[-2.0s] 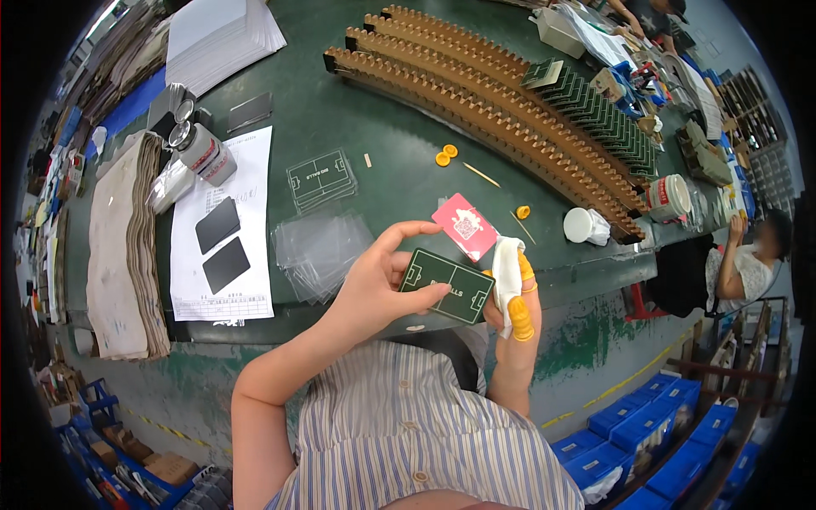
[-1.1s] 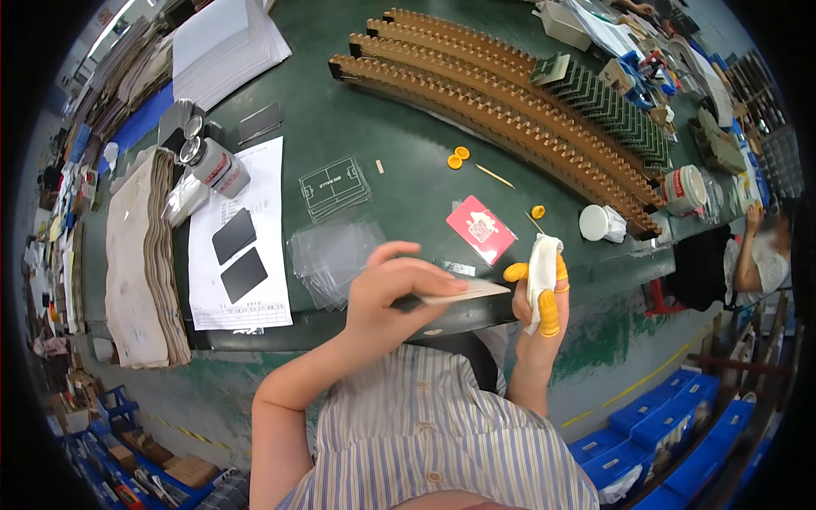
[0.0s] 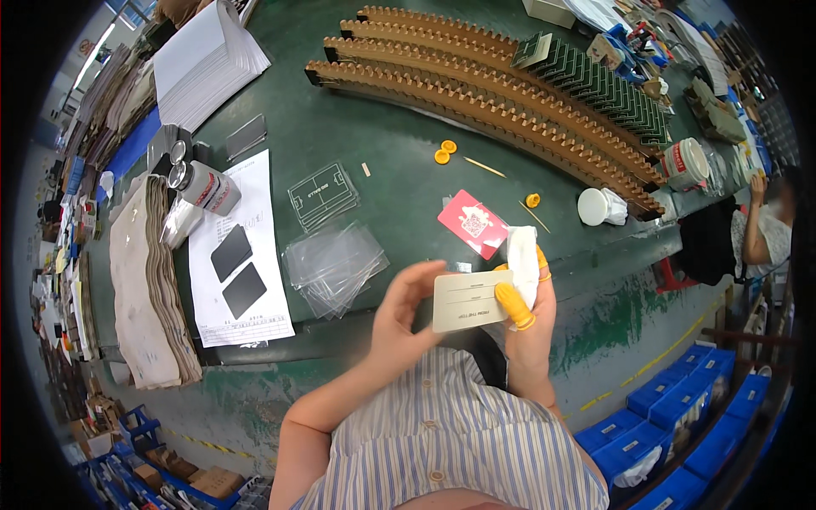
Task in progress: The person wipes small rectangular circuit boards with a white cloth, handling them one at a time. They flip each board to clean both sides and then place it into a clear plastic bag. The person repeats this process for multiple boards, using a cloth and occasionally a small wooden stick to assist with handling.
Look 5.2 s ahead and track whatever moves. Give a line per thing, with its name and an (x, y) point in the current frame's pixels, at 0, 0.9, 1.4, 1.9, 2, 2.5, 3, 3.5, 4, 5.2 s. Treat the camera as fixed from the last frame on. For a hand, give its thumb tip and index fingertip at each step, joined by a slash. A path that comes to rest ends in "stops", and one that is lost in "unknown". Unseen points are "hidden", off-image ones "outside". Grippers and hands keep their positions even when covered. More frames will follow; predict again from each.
green soccer-field card with cream back: (473, 300) (454, 319) (450, 319) (448, 304) (449, 304) (443, 290) (441, 289) (440, 286) (432, 265) (458, 305)
white cloth: (523, 263) (514, 286) (479, 277) (521, 260) (530, 257) (530, 273) (529, 277) (498, 290) (546, 290) (563, 257)
left hand: (458, 324)/(439, 266) (466, 315)/(463, 305) (462, 318)/(455, 310) (453, 297)/(448, 291) (452, 294)/(442, 293) (441, 282)/(427, 266) (441, 287)/(429, 268) (441, 282)/(426, 272) (425, 259)/(409, 256) (452, 301)/(443, 286)
right hand: (501, 287)/(523, 243) (516, 299)/(511, 284) (500, 298)/(477, 282) (523, 283)/(518, 263) (525, 280)/(528, 250) (539, 281)/(528, 254) (522, 292)/(528, 277) (497, 300)/(495, 293) (534, 298)/(540, 291) (467, 294)/(498, 229)

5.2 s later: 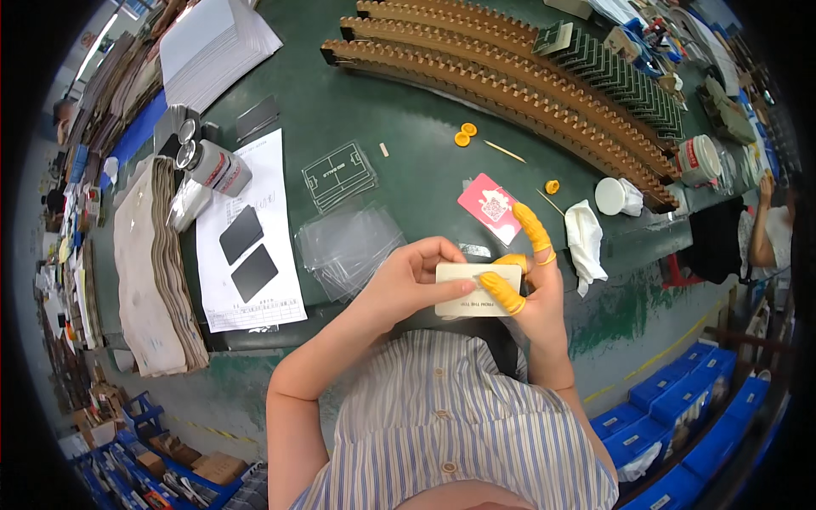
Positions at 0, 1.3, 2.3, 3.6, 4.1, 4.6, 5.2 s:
green soccer-field card with cream back: (478, 289) (461, 252) (466, 254) hidden (469, 260) (478, 285) (474, 302)
white cloth: (584, 244) (515, 284) (559, 279) (610, 214) stops
thin wooden toothpick: (551, 203) (576, 281) hidden (554, 284) (555, 279) (558, 207) (561, 210)
left hand: (473, 285)/(464, 269) (482, 260)/(467, 227) (486, 260)/(470, 229) unknown
right hand: (488, 277)/(519, 213) (509, 304)/(502, 292) (540, 295)/(543, 287) (568, 285)/(578, 264) (566, 278)/(575, 268) (569, 218)/(580, 208) (535, 275)/(553, 227)

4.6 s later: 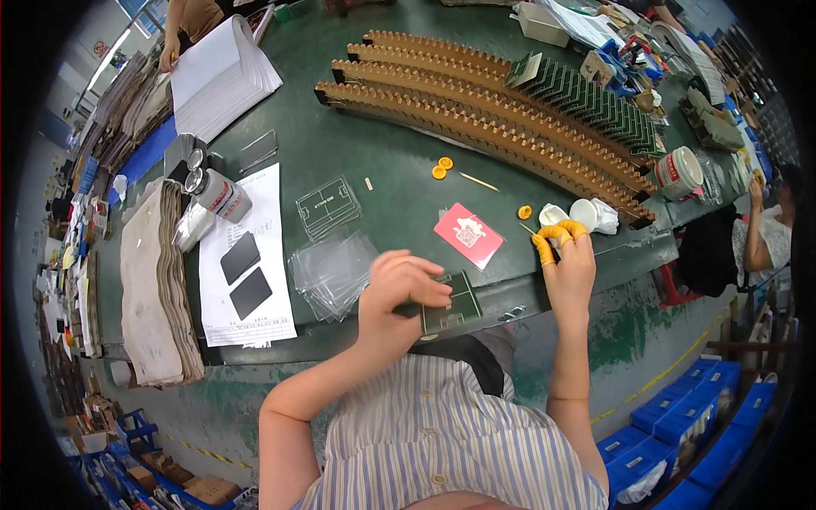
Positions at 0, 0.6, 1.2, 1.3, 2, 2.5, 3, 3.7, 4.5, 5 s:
green soccer-field card with cream back: (449, 305) (446, 321) (457, 305) (453, 303) (441, 316) (432, 319) (368, 323) (288, 339) (304, 341) (320, 326)
white cloth: (553, 218) (553, 218) (553, 218) (553, 218) (581, 222) (601, 220) (443, 179) (197, 177) (193, 165) (284, 262)
left hand: (447, 307)/(437, 303) (444, 333)/(441, 339) (424, 311)/(425, 279) (439, 321)/(444, 295) (440, 328)/(443, 309) (430, 332)/(432, 309) (370, 334)/(371, 314) (292, 347)/(289, 340) (309, 349)/(300, 342) (328, 337)/(316, 329)
right hand: (544, 242)/(554, 232) (505, 295)/(521, 249) (464, 310)/(496, 246) (461, 310)/(489, 250) (607, 211)/(613, 205) (617, 197)/(634, 202) (469, 78)/(442, 103) (235, 153)/(227, 157) (227, 161)/(222, 156) (363, 273)/(353, 241)

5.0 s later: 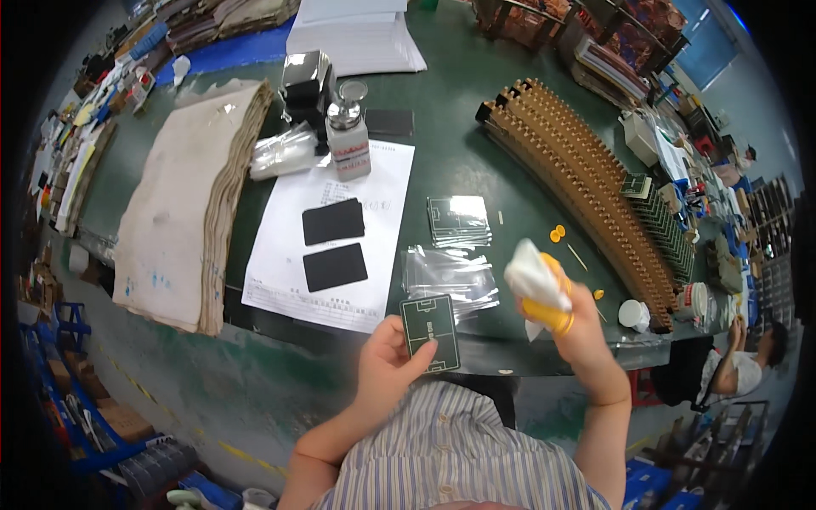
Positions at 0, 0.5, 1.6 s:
green soccer-field card with cream back: (430, 334) (445, 336) (456, 340)
white cloth: (533, 280) (481, 334) (459, 352)
left hand: (434, 347)/(425, 335) (451, 354)/(439, 340) (457, 371)/(448, 348)
right hand: (525, 305)/(521, 273) (492, 350)/(475, 333) (475, 367)/(468, 353)

